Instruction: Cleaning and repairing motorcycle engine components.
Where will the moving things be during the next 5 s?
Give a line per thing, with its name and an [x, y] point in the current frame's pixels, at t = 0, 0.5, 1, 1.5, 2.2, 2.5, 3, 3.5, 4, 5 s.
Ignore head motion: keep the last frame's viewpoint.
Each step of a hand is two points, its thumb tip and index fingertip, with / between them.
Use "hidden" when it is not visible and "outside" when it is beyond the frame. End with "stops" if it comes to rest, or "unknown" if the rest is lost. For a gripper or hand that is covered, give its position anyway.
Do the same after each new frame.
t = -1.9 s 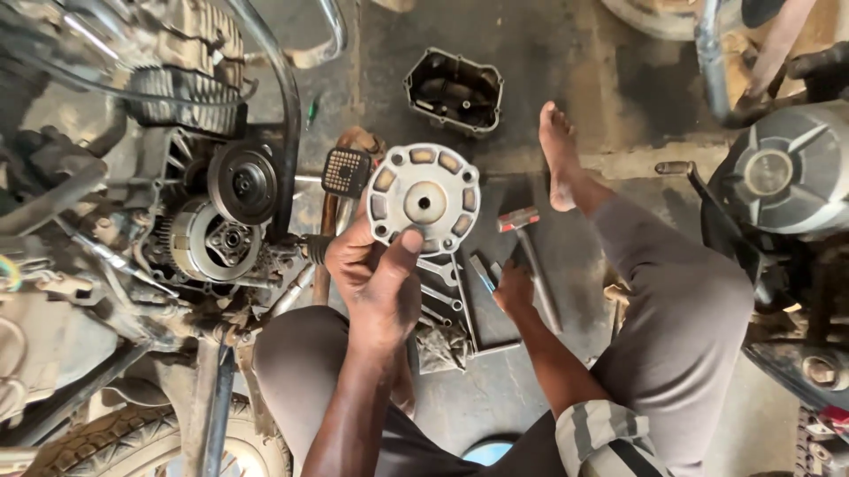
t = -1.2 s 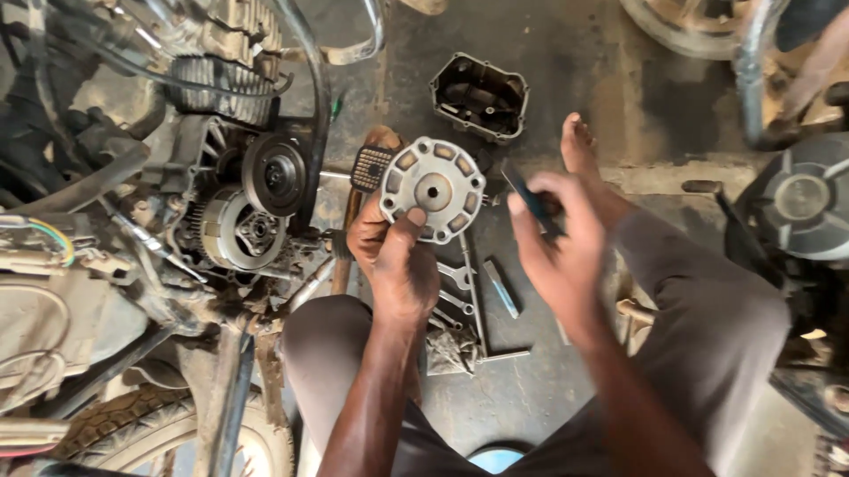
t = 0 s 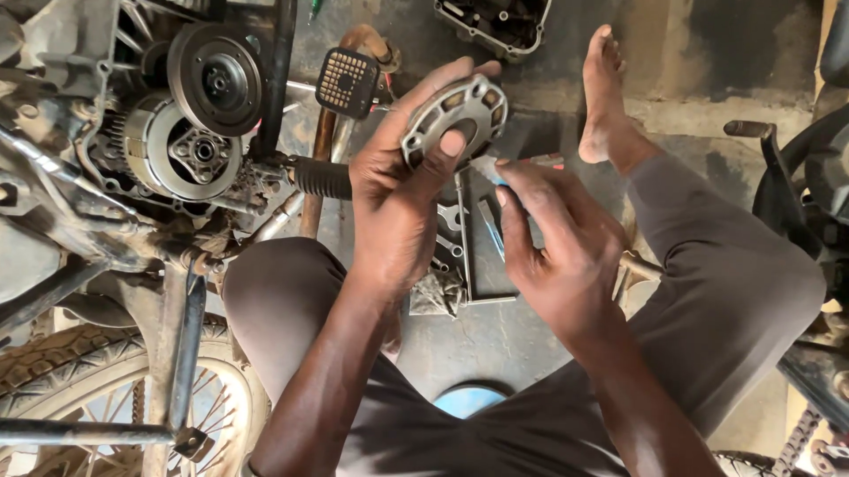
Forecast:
round silver clutch plate assembly: [455, 122] [462, 126] [466, 121] [473, 126] [463, 119] [459, 113] [448, 112] [443, 116] [444, 117] [437, 120]
wide blue hacksaw-blade scraper: [500, 179] [513, 182] [504, 182] [512, 206] [516, 202] [514, 197] [503, 193] [495, 191] [499, 196] [497, 189]
left hand: [467, 139]/[457, 81] [480, 146]/[471, 87] [482, 142]/[470, 82] [488, 142]/[475, 84] [464, 138]/[440, 75] [457, 136]/[429, 74] [442, 130]/[418, 74] [434, 130]/[417, 85] [436, 135]/[418, 98] [428, 131]/[421, 106]
right hand: [504, 192]/[505, 165] [504, 189]/[508, 167] [503, 188]/[509, 157] [498, 199]/[509, 164] [500, 199]/[514, 161] [496, 201]/[509, 165] [498, 186]/[507, 165] [495, 188]/[500, 163] [487, 192]/[494, 166] [485, 187]/[494, 158]

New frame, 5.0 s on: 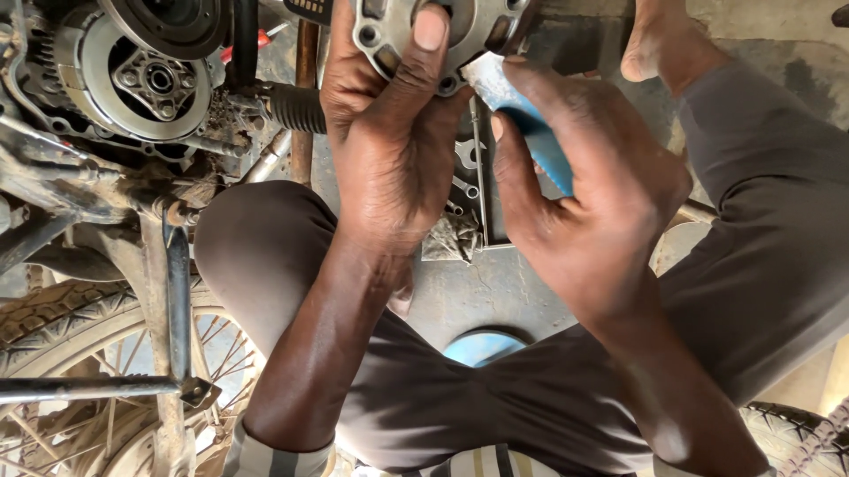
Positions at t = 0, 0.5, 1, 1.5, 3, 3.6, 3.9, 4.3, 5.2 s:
round silver clutch plate assembly: [438, 19] [449, 17] [425, 24] [421, 32] [418, 52] [442, 52] [455, 52] [442, 58] [448, 58]
wide blue hacksaw-blade scraper: [523, 119] [551, 109] [538, 113] [519, 126] [546, 138] [565, 114] [536, 142] [562, 126] [534, 130]
left hand: [426, 36]/outside [433, 36]/outside [436, 43]/[412, 9] [437, 59]/[416, 28] [447, 51]/[443, 49] [486, 52]/[477, 31] [487, 62]/[478, 41] [478, 66]/[462, 35] [489, 60]/[477, 42]
right hand: [505, 117]/[520, 71] [540, 110]/[557, 68] [525, 103]/[538, 73] [512, 108]/[514, 89] [523, 117]/[529, 92] [559, 114]/[557, 71] [523, 128]/[527, 88] [557, 132]/[567, 74] [520, 139]/[542, 83]

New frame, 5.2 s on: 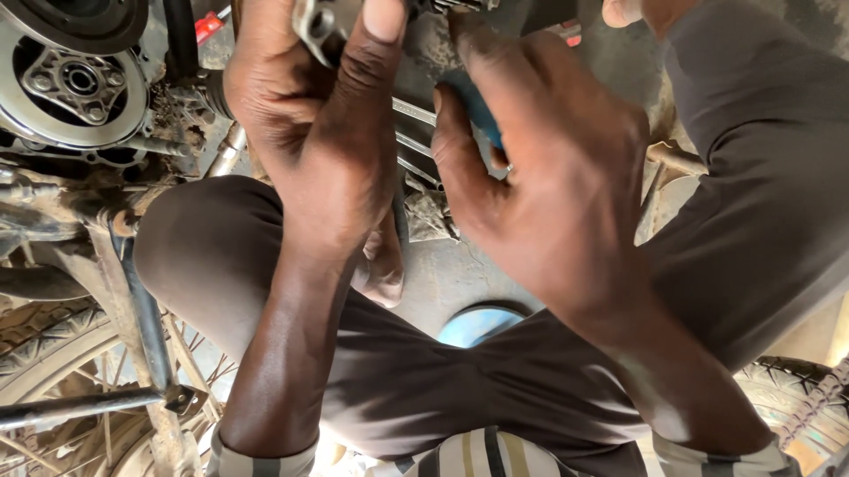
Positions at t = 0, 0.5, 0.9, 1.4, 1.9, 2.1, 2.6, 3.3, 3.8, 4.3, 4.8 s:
round silver clutch plate assembly: [346, 17] [319, 20] [324, 25] [335, 2] outside outside [354, 29] [362, 33] [363, 38] [362, 41] [338, 12]
wide blue hacksaw-blade scraper: [464, 90] [470, 93] [472, 96] [474, 75] [529, 27] [527, 41] [516, 69] [526, 74] [538, 76] [503, 89] [511, 70]
left hand: [395, 13]/outside [358, 19]/outside [360, 23]/[344, 2] [367, 8]/outside outside outside [401, 13]/[398, 29] [413, 17]/[412, 32] [411, 20]/[409, 48] [411, 25]/[415, 40] [373, 3]/[367, 14]
right hand: [453, 103]/[462, 34] [459, 91]/[461, 24] [464, 102]/[461, 26] [466, 66]/outside [528, 43]/outside [512, 44]/outside [526, 78]/[508, 10] [511, 84]/[482, 36] [509, 72]/[497, 69] [505, 90]/[487, 56] [490, 78]/[504, 21]

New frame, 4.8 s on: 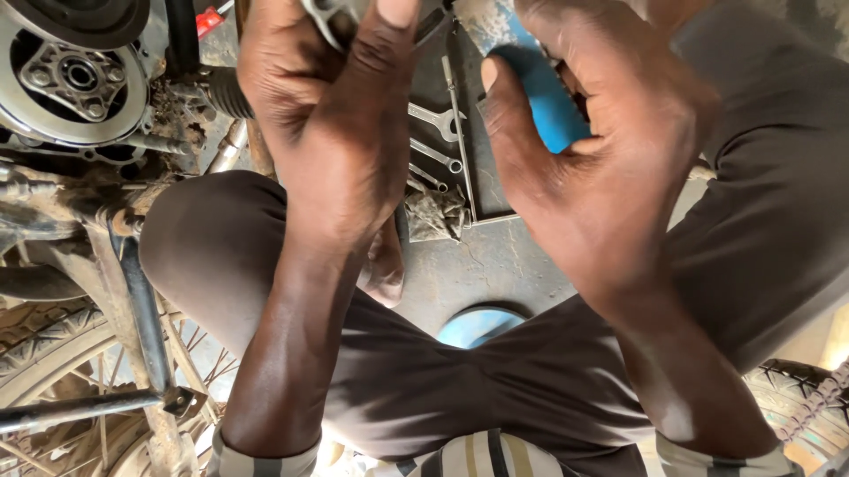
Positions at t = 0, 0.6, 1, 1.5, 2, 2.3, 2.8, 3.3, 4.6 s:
round silver clutch plate assembly: [361, 13] outside outside outside outside outside outside outside outside
wide blue hacksaw-blade scraper: [531, 74] [533, 60] [539, 61] [523, 56] [550, 44] [556, 51] [544, 59] [534, 63] [527, 24]
left hand: [396, 5]/[390, 17] outside outside [368, 5]/outside [387, 14]/outside [387, 11]/outside outside [374, 10]/outside [399, 6]/outside
right hand: [508, 82]/[526, 25] [512, 62]/[539, 5] [534, 82]/[545, 19] [530, 55]/outside [511, 54]/[523, 19] [516, 59]/[523, 20] [539, 80]/[547, 17] [539, 82]/[539, 12] [516, 39]/outside

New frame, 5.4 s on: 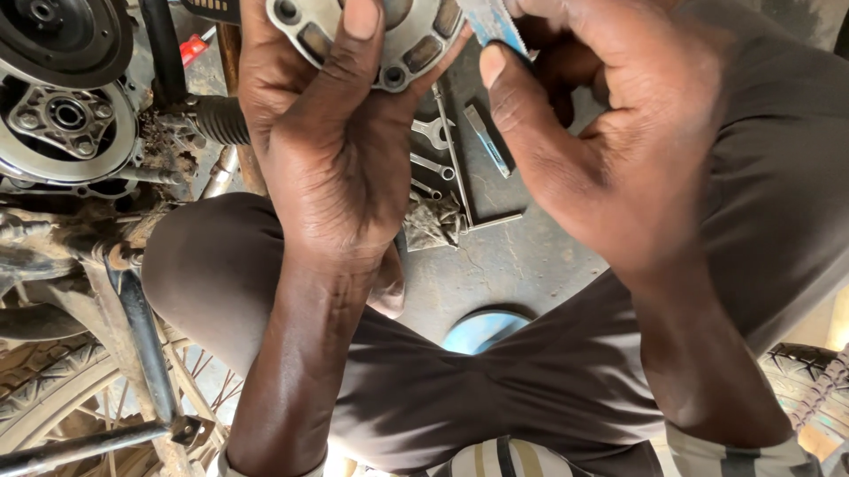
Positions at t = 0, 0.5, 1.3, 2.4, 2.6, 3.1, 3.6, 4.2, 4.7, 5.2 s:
round silver clutch plate assembly: [365, 21] [369, 22] [362, 28] [365, 30] [362, 30] [363, 36] [365, 37] [367, 38] [337, 29] outside
wide blue hacksaw-blade scraper: [501, 33] [496, 71] [483, 58] [514, 46] [505, 47] [496, 54] [487, 61] [504, 58] [545, 37] [594, 71]
left hand: [351, 25]/outside [363, 28]/outside [356, 40]/[327, 14] [352, 37]/[328, 19] [357, 37]/[332, 22] [359, 33]/[335, 25] [360, 35]/[332, 14] [358, 34]/[343, 30] [329, 27]/outside [315, 25]/outside
right hand: [508, 47]/[504, 36] [512, 48]/[499, 27] [499, 61]/[489, 32] [499, 52]/[499, 58] [490, 46]/[498, 55] [500, 66]/[480, 27] [495, 60]/[484, 14] [502, 59]/[484, 21] [519, 36]/[518, 35] outside/[592, 19]

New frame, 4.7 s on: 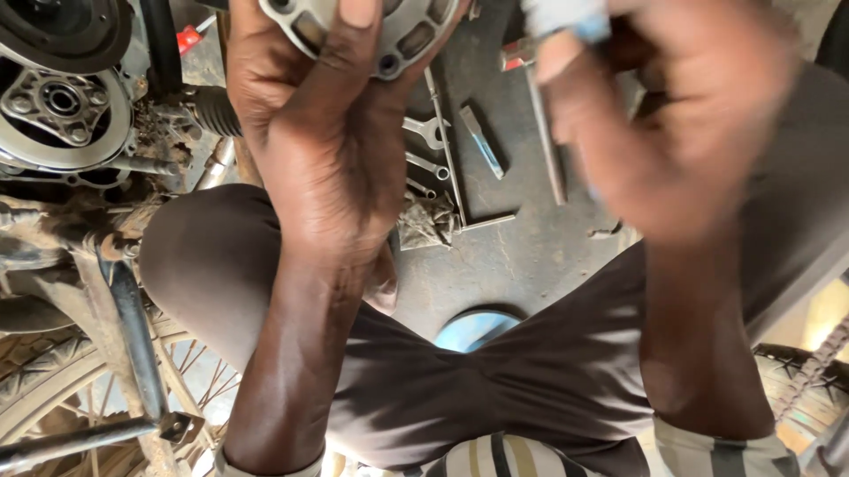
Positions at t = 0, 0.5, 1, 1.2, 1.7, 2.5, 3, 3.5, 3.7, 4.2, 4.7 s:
round silver clutch plate assembly: [362, 19] outside outside outside [409, 13] [422, 27] [416, 25] [417, 29] [419, 30] [419, 24] [436, 14]
wide blue hacksaw-blade scraper: [573, 33] [621, 69] [634, 108] [619, 56] [564, 76] [549, 83] [570, 82] [549, 87] [566, 93] [548, 87] [567, 58]
left hand: [354, 16]/outside [342, 13]/outside [354, 4]/outside outside [417, 24]/outside [450, 45]/outside [442, 38]/outside [453, 44]/outside [453, 40]/[411, 2] [456, 33]/outside [457, 40]/outside
right hand: [547, 31]/[545, 30] outside/[622, 16] outside/[631, 3] [580, 6]/[577, 6] [535, 53]/[558, 22] [513, 59]/[513, 47] [536, 62]/[534, 24] [540, 64]/[533, 36] [540, 23]/[547, 7] [544, 56]/[527, 27] [557, 49]/outside

